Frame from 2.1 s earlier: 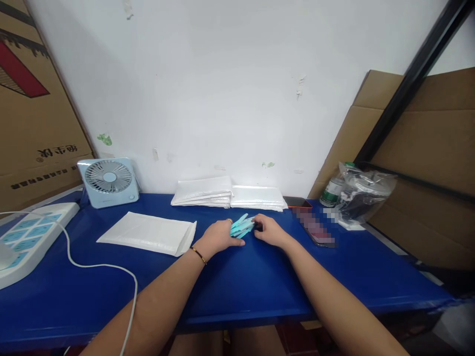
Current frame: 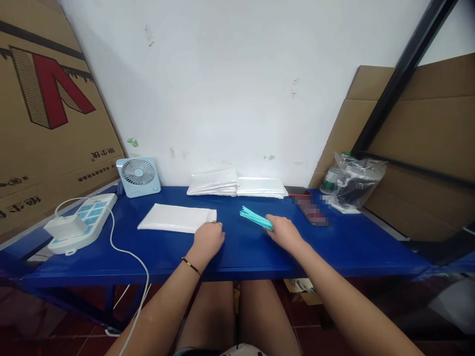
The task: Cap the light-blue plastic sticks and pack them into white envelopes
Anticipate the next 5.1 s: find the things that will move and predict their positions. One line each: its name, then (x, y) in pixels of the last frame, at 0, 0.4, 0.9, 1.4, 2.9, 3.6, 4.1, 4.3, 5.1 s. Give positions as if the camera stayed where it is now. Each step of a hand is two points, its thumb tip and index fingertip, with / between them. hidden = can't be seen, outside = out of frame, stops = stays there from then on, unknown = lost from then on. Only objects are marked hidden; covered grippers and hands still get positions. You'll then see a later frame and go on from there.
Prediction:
bundle of light-blue plastic sticks: (258, 219) (262, 223) (260, 227) (253, 225) (244, 230) (244, 230) (244, 230) (244, 230) hidden
white padded envelope: (178, 219) (221, 220) (219, 217) (219, 217) (218, 220) (216, 219) (217, 221) (217, 221) (219, 237)
left hand: (224, 233)/(222, 230) (220, 242)/(232, 208) (234, 238)/(243, 210) (235, 238)/(244, 210) (235, 242)/(244, 213) (234, 245)/(244, 213) (232, 257)/(235, 246) (232, 254)/(235, 242) (223, 261)/(227, 260)
right hand: (268, 227)/(268, 227) (275, 230)/(273, 228) (277, 225)/(271, 223) (271, 220)/(266, 219) (269, 211)/(261, 207) (256, 223)/(245, 213) (253, 234)/(246, 233) (251, 227)/(250, 228) (249, 258)/(248, 260)

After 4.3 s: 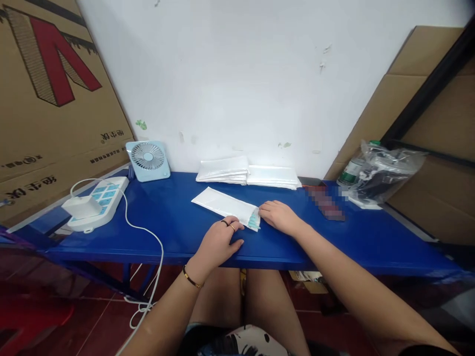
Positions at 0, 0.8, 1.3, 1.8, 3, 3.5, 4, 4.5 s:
white padded envelope: (226, 208) (228, 224) (229, 223) (232, 225) (229, 216) (228, 214) (235, 197) (281, 166)
left hand: (242, 241)/(245, 230) (233, 248)/(237, 247) (226, 241)/(230, 230) (235, 267)/(238, 257) (224, 234)/(222, 235) (229, 246)/(232, 236) (230, 215)/(232, 203) (223, 202)/(225, 190)
right hand: (262, 216)/(260, 217) (260, 247)/(258, 249) (236, 251)/(237, 237) (254, 266)/(246, 242) (244, 230)/(251, 237) (245, 231)/(248, 228) (254, 207)/(247, 204) (299, 168)/(305, 167)

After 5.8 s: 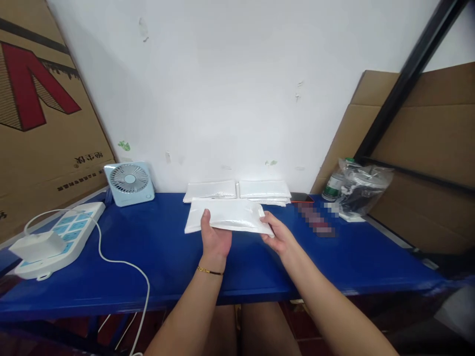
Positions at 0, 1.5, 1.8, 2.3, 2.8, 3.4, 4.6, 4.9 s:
white padded envelope: (227, 216) (203, 202) (193, 178) (175, 171) (174, 227) stops
left hand: (208, 207)/(216, 198) (198, 190)/(194, 181) (197, 169)/(193, 155) (187, 168)/(168, 149) (223, 217)/(220, 205) (232, 218)/(231, 220) (240, 220)/(238, 220) (242, 222)/(241, 221)
right hand: (260, 220)/(264, 213) (264, 215)/(266, 225) (264, 215)/(265, 220) stops

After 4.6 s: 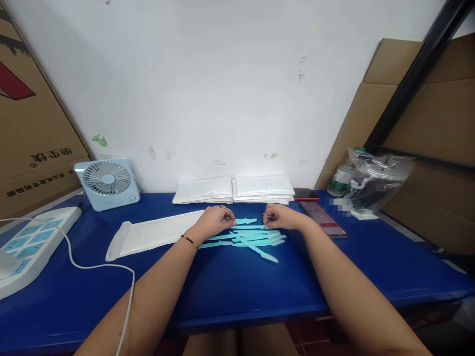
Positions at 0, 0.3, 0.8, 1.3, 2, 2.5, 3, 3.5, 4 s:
left hand: (237, 223)/(234, 223) (239, 225)/(237, 224) (229, 220)/(224, 219) (235, 223)/(230, 224) (240, 229)/(235, 228) (224, 223)/(220, 217) (239, 233)/(236, 232) (243, 225)/(242, 222) (236, 225)/(234, 226)
right hand: (267, 229)/(266, 225) (263, 224)/(264, 222) (268, 221)/(268, 218) (254, 224)/(255, 226) (261, 223)/(261, 225) (266, 217)/(266, 217) (247, 230)/(245, 230) (271, 222)/(269, 223) (268, 227)/(268, 223)

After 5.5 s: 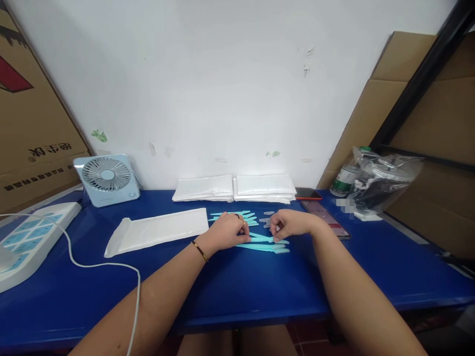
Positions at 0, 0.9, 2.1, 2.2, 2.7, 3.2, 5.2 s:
light-blue plastic stick: (263, 248) (263, 248) (263, 248) (263, 248) (263, 248) (261, 235) hidden
left hand: (252, 240)/(247, 239) (247, 227)/(241, 234) (237, 208)/(240, 213) (245, 220)/(244, 223) (236, 219)/(234, 224) (248, 234)/(244, 236) (246, 241)/(251, 221)
right hand: (276, 243)/(276, 239) (274, 234)/(274, 231) (269, 231)/(266, 230) (267, 226)/(265, 225) (271, 217)/(271, 217) (273, 219)/(271, 221) (266, 205)/(268, 204)

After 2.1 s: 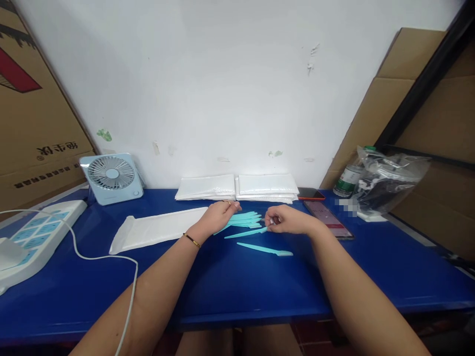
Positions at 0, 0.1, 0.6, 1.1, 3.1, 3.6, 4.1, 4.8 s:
batch of light-blue plastic sticks: (243, 221) (243, 221) (243, 221) (243, 221) (254, 225) (248, 234) stops
light-blue plastic stick: (265, 249) (265, 249) (265, 249) (263, 234) hidden hidden hidden hidden
light-blue plastic stick: hidden hidden hidden hidden (257, 201) (249, 218) stops
left hand: (239, 207)/(242, 212) (246, 218)/(246, 222) (238, 218)/(236, 222) (250, 233)/(246, 234) (248, 239)/(253, 220) (246, 230)/(245, 231) (234, 212)/(235, 217) (231, 210)/(232, 215)
right hand: (270, 230)/(267, 228) (269, 225)/(267, 223) (273, 216)/(272, 216) (275, 218)/(273, 220) (268, 204)/(270, 203) (273, 211)/(271, 209) (271, 205)/(271, 207) (267, 200)/(266, 203)

